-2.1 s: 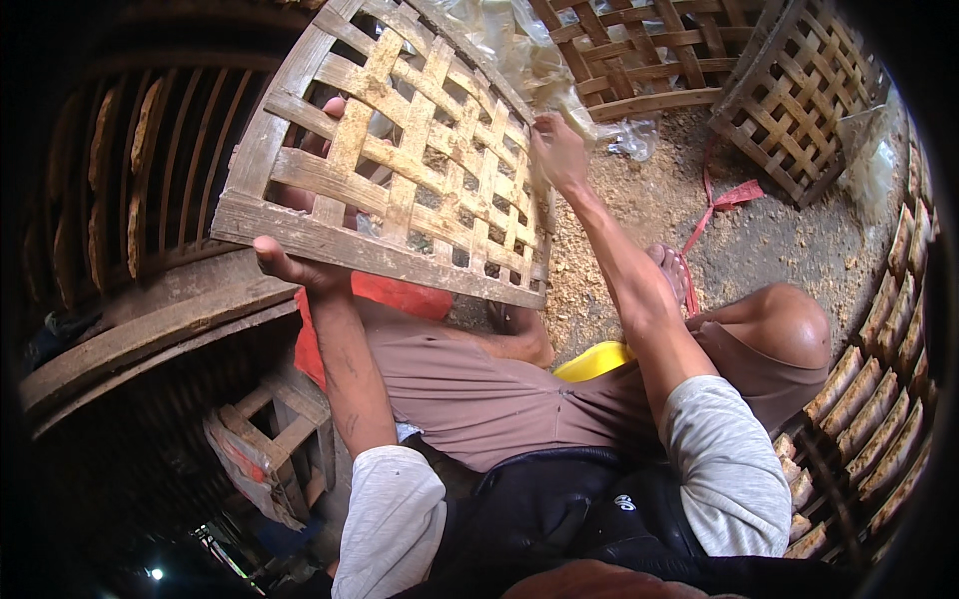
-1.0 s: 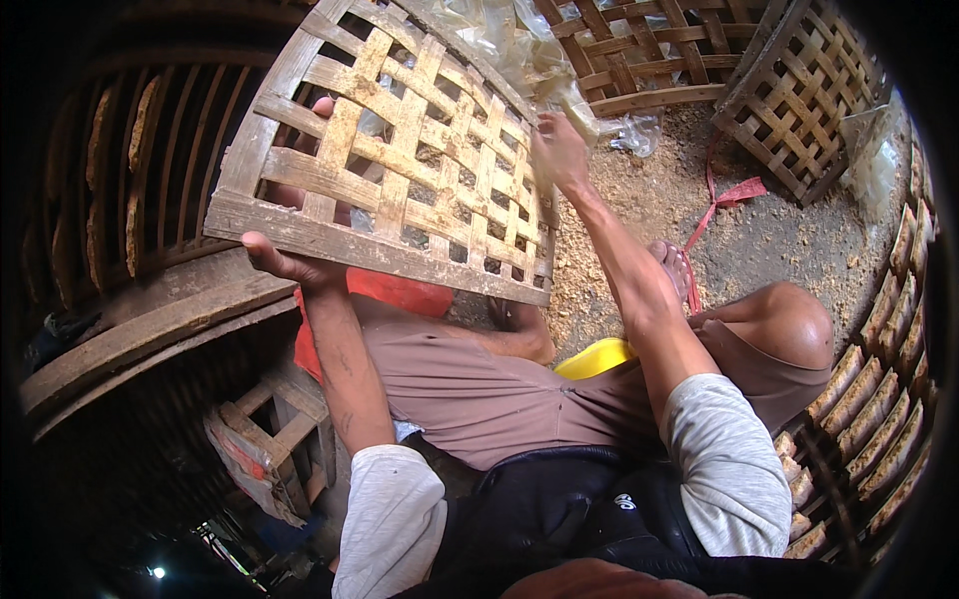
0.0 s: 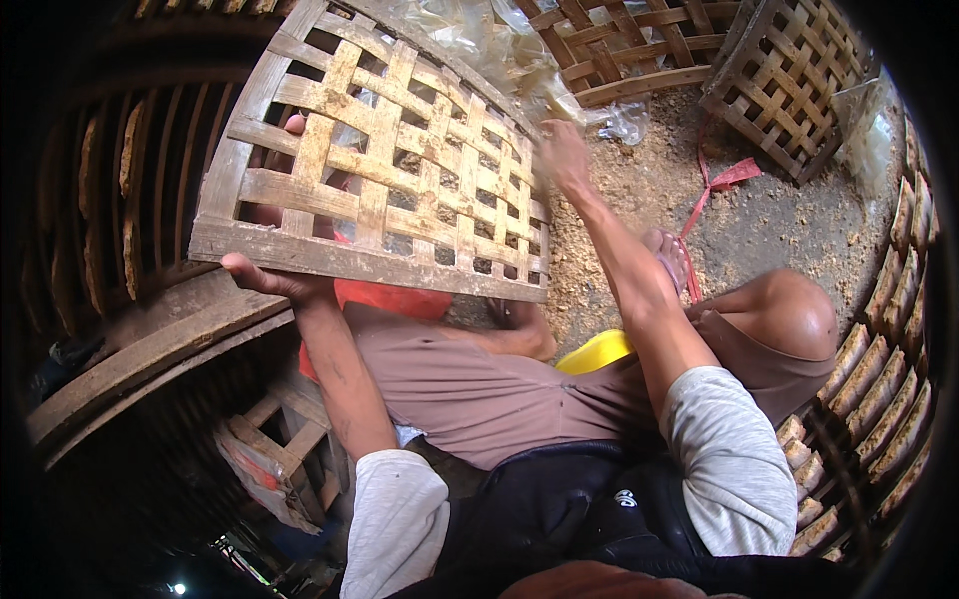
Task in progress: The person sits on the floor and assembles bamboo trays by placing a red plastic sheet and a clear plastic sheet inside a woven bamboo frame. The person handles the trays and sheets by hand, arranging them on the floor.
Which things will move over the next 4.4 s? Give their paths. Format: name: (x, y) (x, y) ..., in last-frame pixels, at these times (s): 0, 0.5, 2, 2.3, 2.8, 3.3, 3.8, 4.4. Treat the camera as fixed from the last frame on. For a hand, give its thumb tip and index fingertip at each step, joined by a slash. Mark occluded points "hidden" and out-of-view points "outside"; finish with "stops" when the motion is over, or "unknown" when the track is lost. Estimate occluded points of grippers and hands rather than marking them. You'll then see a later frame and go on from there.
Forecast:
woven bamboo tray: (402, 153) (401, 153) (390, 164) (385, 165) (383, 187) (371, 174) stops
left hand: (214, 283)/(249, 171) (213, 290)/(246, 173) (203, 288)/(239, 174) (202, 285)/(240, 173) (210, 227)/(249, 148) (217, 224)/(259, 162) (215, 229)/(257, 160) (217, 234)/(261, 160)
right hand: (547, 139)/(545, 124) (528, 132)/(529, 124) (540, 148)/(541, 134) (538, 148)/(539, 135) (573, 126)/(579, 112) (389, 208)/(370, 187) (373, 230)/(361, 215) (373, 231)/(365, 213)

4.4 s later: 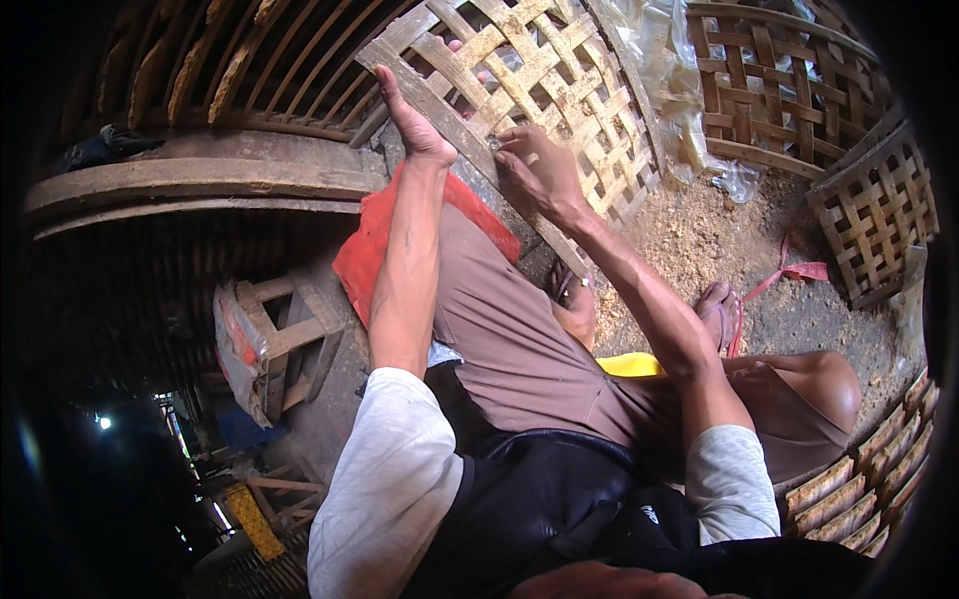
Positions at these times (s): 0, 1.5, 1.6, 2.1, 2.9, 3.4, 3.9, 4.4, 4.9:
woven bamboo tray: (532, 97) (530, 92) (531, 93) (537, 87) (568, 80) (583, 77) (539, 120) stops
left hand: (371, 71)/(435, 41) (373, 73)/(440, 42) (374, 76)/(441, 42) (375, 71)/(442, 37) (392, 75)/(466, 38) (393, 74)/(465, 32) (454, 64)/(449, 48) (451, 61)/(442, 48) unknown
right hand: (502, 154)/(502, 135) (498, 143)/(506, 127) (498, 145)/(503, 128) (482, 140)/(484, 111) (447, 71)/(449, 33) (467, 39)/(471, 11) (677, 117)/(679, 106) (551, 213)/(554, 220) (541, 212)/(546, 212)

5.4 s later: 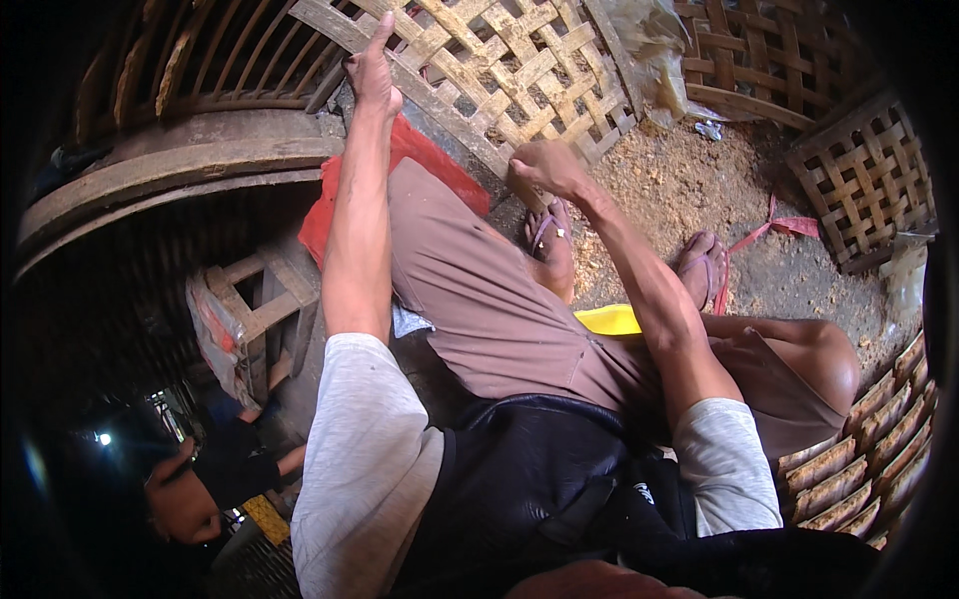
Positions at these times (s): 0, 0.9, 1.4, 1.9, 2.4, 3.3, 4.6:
woven bamboo tray: (491, 67) (493, 62) (492, 58) (494, 53) (494, 52) (446, 61) (366, 213)
left hand: (389, 20)/(377, 10) (387, 21)/(380, 11) (391, 20)/(384, 9) (394, 18)/(386, 7) (396, 16)/(382, 5) (337, 51)/(336, 40) (377, 259)/(379, 250)
right hand: (515, 166)/(519, 161) (501, 134)/(504, 128) (501, 132)/(507, 130) (487, 122)/(489, 120) (485, 124)/(485, 109) (608, 98)/(585, 106) (619, 117)/(614, 117)

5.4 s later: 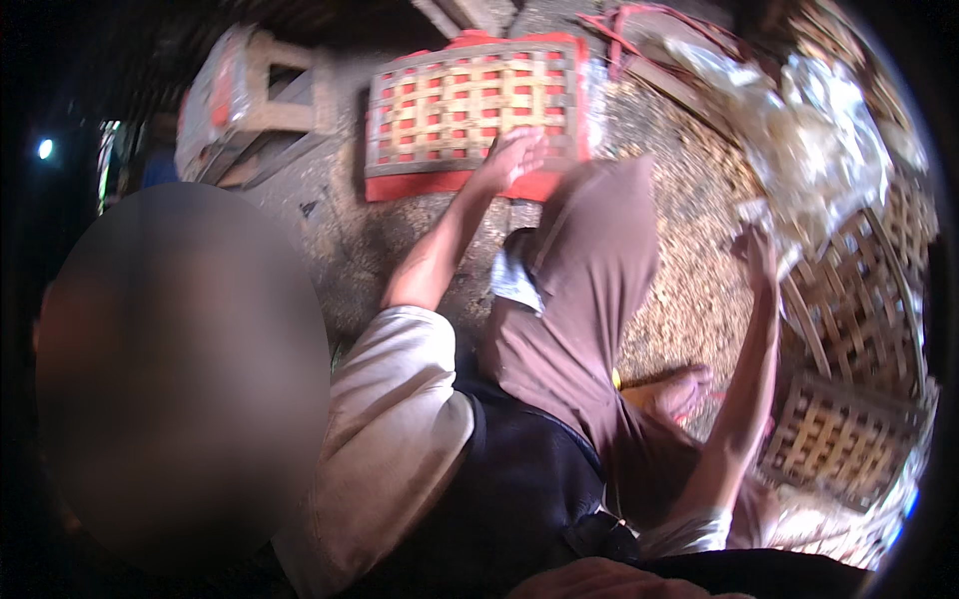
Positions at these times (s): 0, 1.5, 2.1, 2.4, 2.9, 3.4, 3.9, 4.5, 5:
translucent yellowish plastic sheet: (787, 202) (778, 190) (794, 223) (790, 203) (781, 227) (759, 200) (769, 199) (774, 200) (794, 189)
left hand: (529, 136)/(534, 131) (745, 217)/(752, 176) (780, 168)/(795, 156) (781, 145)/(792, 137) (790, 141)/(768, 135) (795, 174)/(794, 166) (782, 148)/(780, 142) (798, 131)/(791, 116) (801, 139)/(787, 128)
right hand: (744, 221)/(735, 223) (800, 212)/(797, 203) (845, 206)/(831, 218) (818, 211)/(837, 209) (746, 177)/(754, 173) (825, 209)/(862, 186) (856, 217)/(862, 212) (839, 208)/(835, 210) (869, 221)/(852, 221)

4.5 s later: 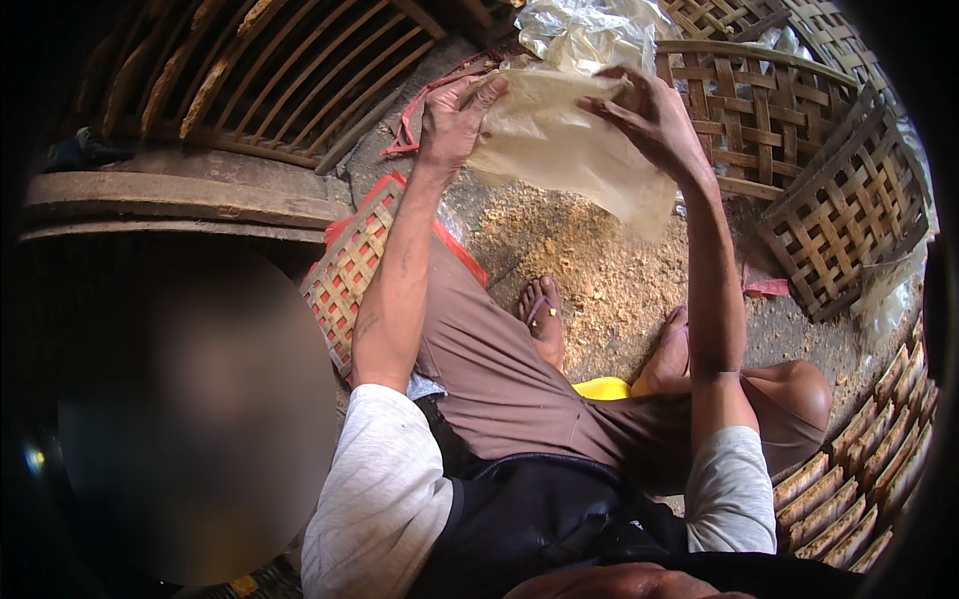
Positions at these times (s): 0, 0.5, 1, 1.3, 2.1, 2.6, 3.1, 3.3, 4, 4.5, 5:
translucent yellowish plastic sheet: (566, 147) (571, 121) (587, 122) (597, 150) (565, 137) (572, 140) (589, 145) (582, 141) (578, 130) (576, 124) (572, 139)
left hand: (506, 90)/(502, 83) (511, 93)/(507, 96) (481, 77)/(466, 84) (537, 100)/(535, 94) (511, 96)/(509, 99) (536, 131)/(544, 123) (539, 130)/(553, 118) (535, 134)/(545, 122) (551, 144)/(555, 127) (556, 153)/(557, 142) (540, 119)/(544, 120)
right hand: (588, 93)/(606, 93) (621, 63)/(626, 80) (666, 43)/(654, 56) (515, 150)/(511, 123) (617, 69)/(614, 62) (569, 98)/(566, 97) (590, 78)/(609, 84) (590, 75)/(608, 86) (596, 91)/(596, 68) (616, 80)/(613, 55) (591, 99)/(611, 72)

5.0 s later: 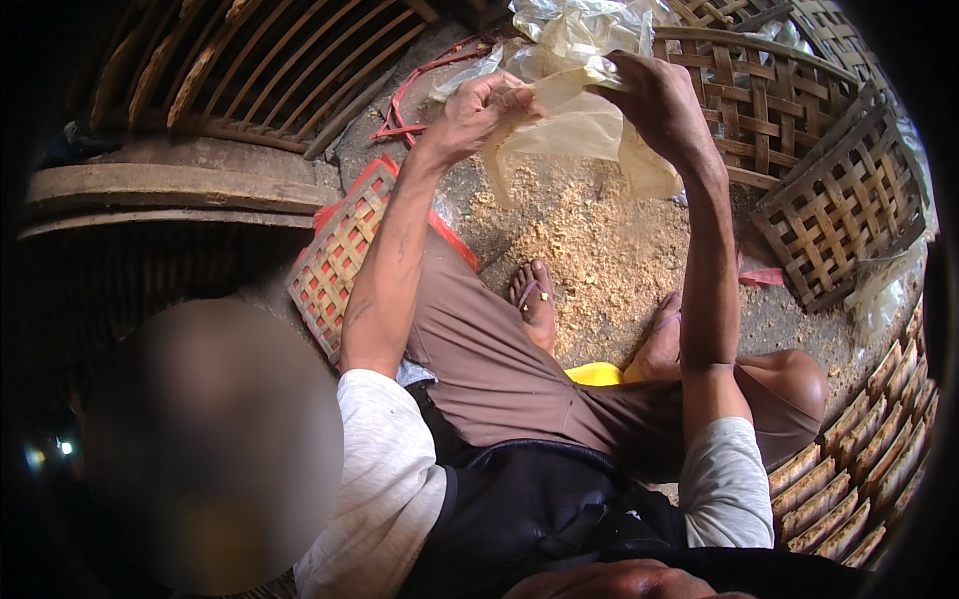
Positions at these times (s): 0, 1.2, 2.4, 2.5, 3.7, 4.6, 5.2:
translucent yellowish plastic sheet: (569, 120) (580, 123) (561, 135) (559, 140) (590, 161) (612, 142) (605, 155)
left hand: (537, 98)/(541, 101) (531, 125)/(538, 114) (533, 128)/(554, 118) (532, 130)/(555, 121) (577, 124)/(579, 123) (571, 120)/(575, 112) (574, 138)/(570, 133)
right hand: (591, 79)/(611, 53) (615, 80)/(637, 11) (597, 112)/(591, 101) (597, 114)/(590, 102) (612, 88)/(627, 90) (645, 72)/(663, 80) (642, 67)/(664, 68)

